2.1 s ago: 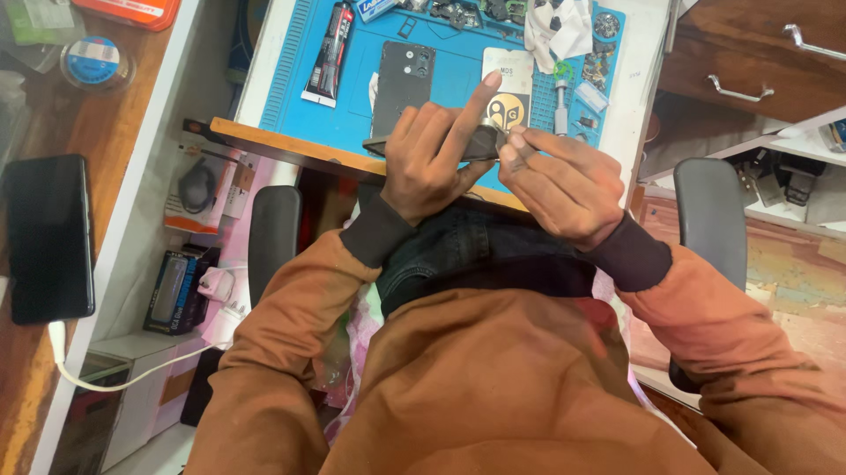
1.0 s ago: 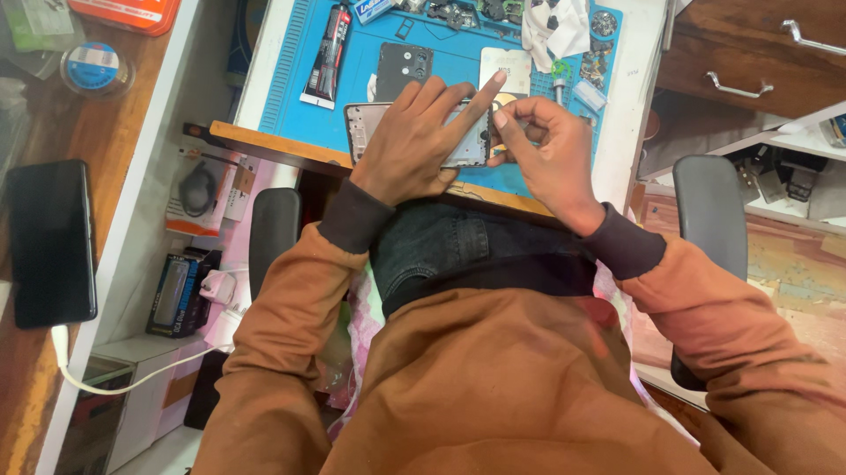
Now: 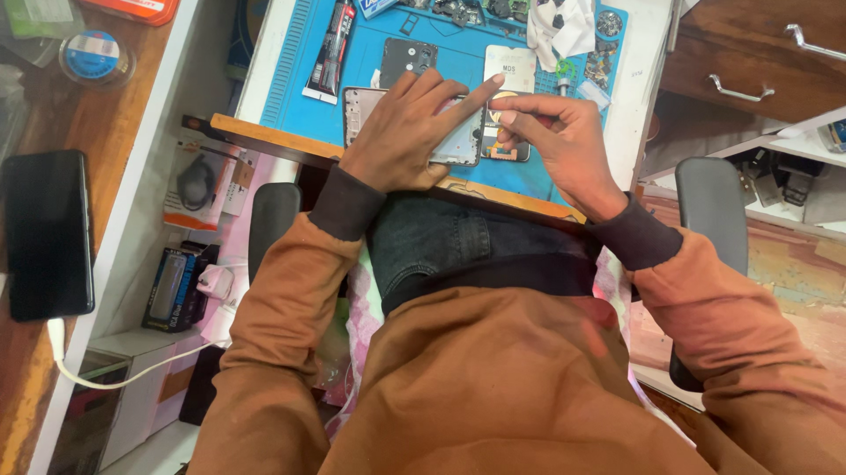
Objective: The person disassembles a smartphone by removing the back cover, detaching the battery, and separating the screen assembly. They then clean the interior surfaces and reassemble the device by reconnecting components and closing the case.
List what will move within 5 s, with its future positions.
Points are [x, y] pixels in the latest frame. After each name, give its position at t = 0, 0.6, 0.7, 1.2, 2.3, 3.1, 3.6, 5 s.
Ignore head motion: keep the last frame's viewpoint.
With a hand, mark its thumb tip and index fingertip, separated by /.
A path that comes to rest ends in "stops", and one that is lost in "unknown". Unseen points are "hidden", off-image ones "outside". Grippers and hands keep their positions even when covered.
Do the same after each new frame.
smartphone chassis with gold rim: [412, 127] [352, 65] [347, 60] [393, 86] [463, 64] [389, 110] [383, 106] [379, 99]
small black pry pick: hidden hidden hidden [496, 61] hidden [458, 136] [460, 139] [465, 145]
SIM card tray: [492, 108] [443, 106] [414, 112] hidden hidden hidden hidden hidden
left hand: [446, 164]/[499, 75] [394, 89]/outside [387, 80]/outside [447, 112]/[362, 6] [414, 75]/[370, 26] [382, 75]/[389, 58] [381, 76]/[362, 60] [413, 88]/[338, 51]
right hand: [507, 118]/[494, 104] [458, 109]/[452, 97] [426, 114]/[424, 101] [503, 64]/[499, 32] [511, 102]/[514, 90] [471, 146]/[469, 127] [469, 151]/[471, 143] [471, 152]/[470, 146]

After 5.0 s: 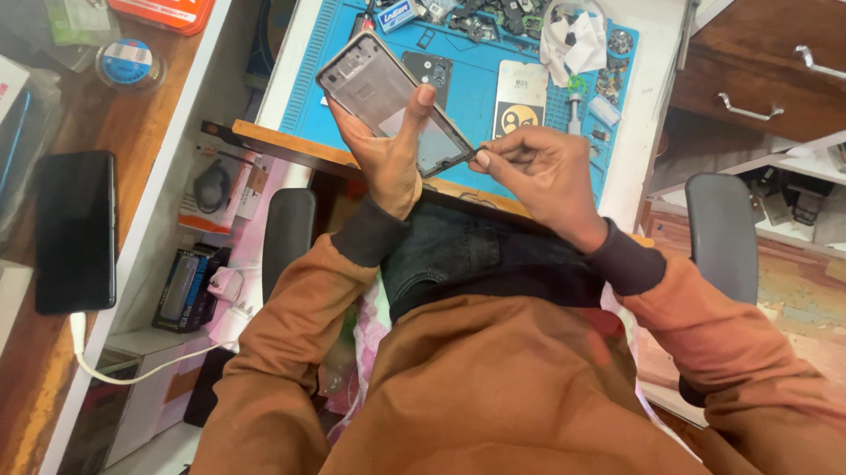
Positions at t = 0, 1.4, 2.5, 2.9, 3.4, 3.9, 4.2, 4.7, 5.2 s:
smartphone chassis with gold rim: [394, 106] [392, 105] [396, 107] [379, 95] [410, 108] [407, 123] [411, 123] [421, 127] [431, 133]
small black pry pick: [477, 152] [475, 140] [472, 152] [469, 148] [472, 144] [477, 148] [475, 145] [470, 156] [484, 130]
left hand: [428, 96]/[356, 59] [423, 91]/[352, 60] [422, 90]/[369, 57] [390, 72]/[347, 45] [416, 88]/[390, 61] [430, 107]/[389, 80] [431, 106]/[395, 83] [411, 93]/[407, 73] [437, 100]/[422, 80]
right hand: [483, 158]/[483, 152] [477, 149]/[478, 139] [479, 159]/[475, 150] [481, 158]/[483, 144] [482, 152]/[479, 137] [476, 161]/[478, 155] [482, 156]/[485, 145] [478, 158]/[475, 157] [493, 140]/[491, 122]

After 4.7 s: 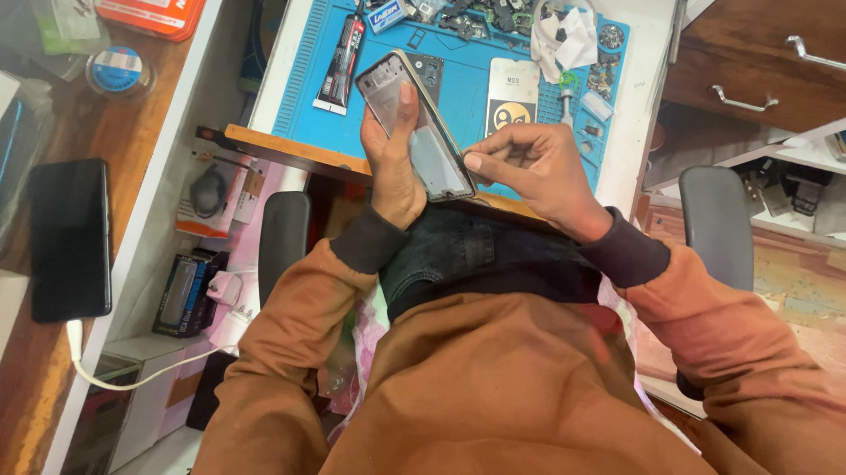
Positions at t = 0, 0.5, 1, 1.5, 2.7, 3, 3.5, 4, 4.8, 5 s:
smartphone chassis with gold rim: [416, 127] [426, 133] [440, 143] [456, 155] [471, 156] [468, 152] [459, 149] [464, 147] [468, 150] [468, 154]
small black pry pick: [465, 156] [479, 130] [484, 131] [502, 121] [525, 107] [523, 112] [513, 124] [516, 131] [512, 137] [511, 139]
left hand: [405, 93]/[402, 73] [432, 100]/[417, 80] [465, 118]/[436, 91] [483, 137]/[447, 105] [504, 178]/[482, 94] [500, 172]/[458, 82] [492, 174]/[453, 101] [489, 171]/[445, 102] [486, 168]/[457, 118] [489, 177]/[458, 126]
right hand: [473, 158]/[471, 156] [488, 139]/[486, 121] [492, 139]/[498, 125] [507, 131]/[504, 121] [536, 112]/[535, 100] [527, 114]/[532, 118] [521, 132]/[525, 131] [524, 137]/[528, 128] [534, 160]/[520, 137] [523, 145]/[520, 129]

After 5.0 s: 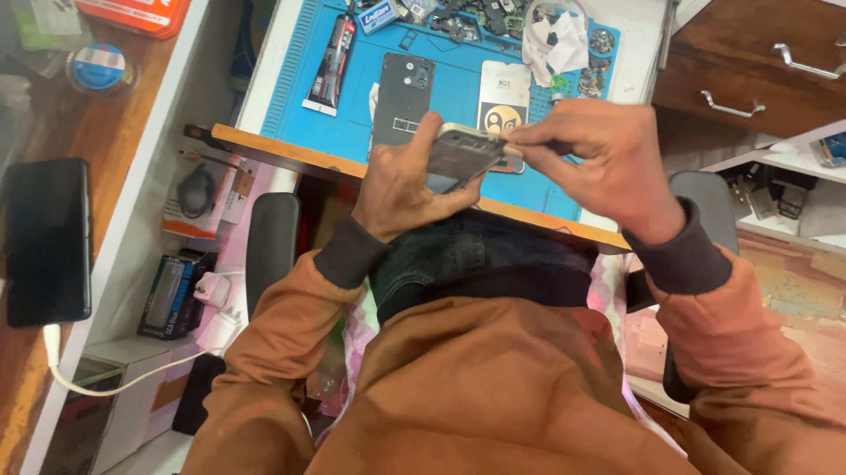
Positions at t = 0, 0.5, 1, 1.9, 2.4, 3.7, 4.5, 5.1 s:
smartphone chassis with gold rim: [460, 156] [459, 156] [460, 165] [452, 163] [466, 177] [463, 198] [473, 83] [425, 103]
small black pry pick: [502, 141] [506, 150] [498, 147] [485, 147] [499, 154] [489, 173] [496, 154] [501, 139]
left hand: [481, 179]/[451, 128] [482, 181]/[443, 117] [482, 191]/[448, 124] [483, 183]/[448, 131] [487, 203]/[457, 146] [478, 231]/[473, 127] [387, 102]/[356, 43] [421, 73]/[439, 68]
right hand: [515, 147]/[512, 132] [521, 165]/[521, 149] [512, 149]/[510, 130] [503, 168]/[487, 145] [511, 156]/[507, 142] [498, 186]/[498, 182] [545, 135]/[554, 116] [512, 152]/[534, 103]

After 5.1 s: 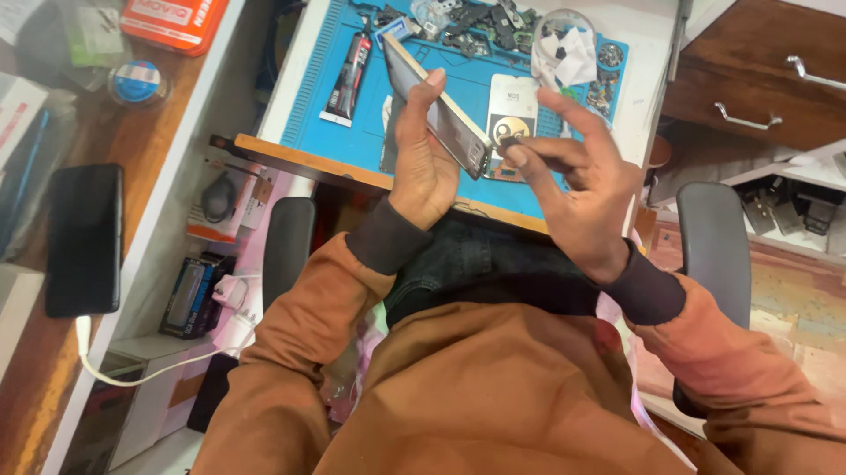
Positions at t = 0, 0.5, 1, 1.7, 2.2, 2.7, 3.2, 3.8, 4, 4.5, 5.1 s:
smartphone chassis with gold rim: [436, 108] [434, 114] [429, 116] [416, 119] [430, 114] [445, 129] [465, 125] [482, 130] [481, 131] [491, 139] [500, 149]
small black pry pick: [509, 144] [500, 151] [500, 153] [498, 153] [496, 153] [503, 149] [511, 144] [507, 148] [510, 151] [538, 121] [544, 134]
left hand: [432, 79]/[450, 75] [432, 92]/[436, 75] [426, 95]/[417, 73] [443, 108]/[365, 79] [455, 108]/[401, 67] [471, 126]/[409, 82] [523, 172]/[463, 76] [508, 183]/[457, 68] [509, 183]/[463, 67] [528, 187]/[462, 76] [551, 194]/[460, 101]
right hand: [520, 156]/[543, 108] [507, 157]/[513, 139] [508, 162]/[519, 153] [508, 169]/[502, 151] [505, 156]/[503, 147] [506, 160]/[507, 155] [518, 150]/[522, 137] [514, 151]/[518, 142] [518, 152]/[520, 143] [545, 132]/[548, 112] [545, 144]/[554, 146]

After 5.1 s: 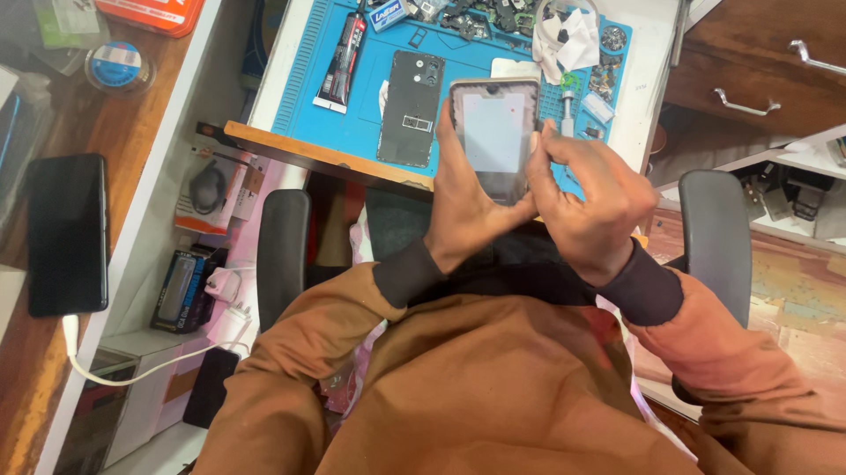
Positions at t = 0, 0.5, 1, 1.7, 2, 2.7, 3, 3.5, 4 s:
left hand: [546, 189]/[454, 94] [534, 200]/[475, 71] [508, 184]/[496, 79] [506, 190]/[492, 92] [508, 191]/[492, 99] [507, 188]/[495, 98] [503, 191]/[499, 100] [489, 183]/[493, 85] [485, 188]/[476, 81]
right hand: [540, 138]/[549, 140] [549, 122]/[550, 110] [532, 135]/[536, 124] [549, 120]/[553, 103] [547, 127]/[555, 124] [540, 130]/[544, 130] [554, 133]/[556, 127] [546, 127]/[549, 113] [547, 134]/[553, 114]

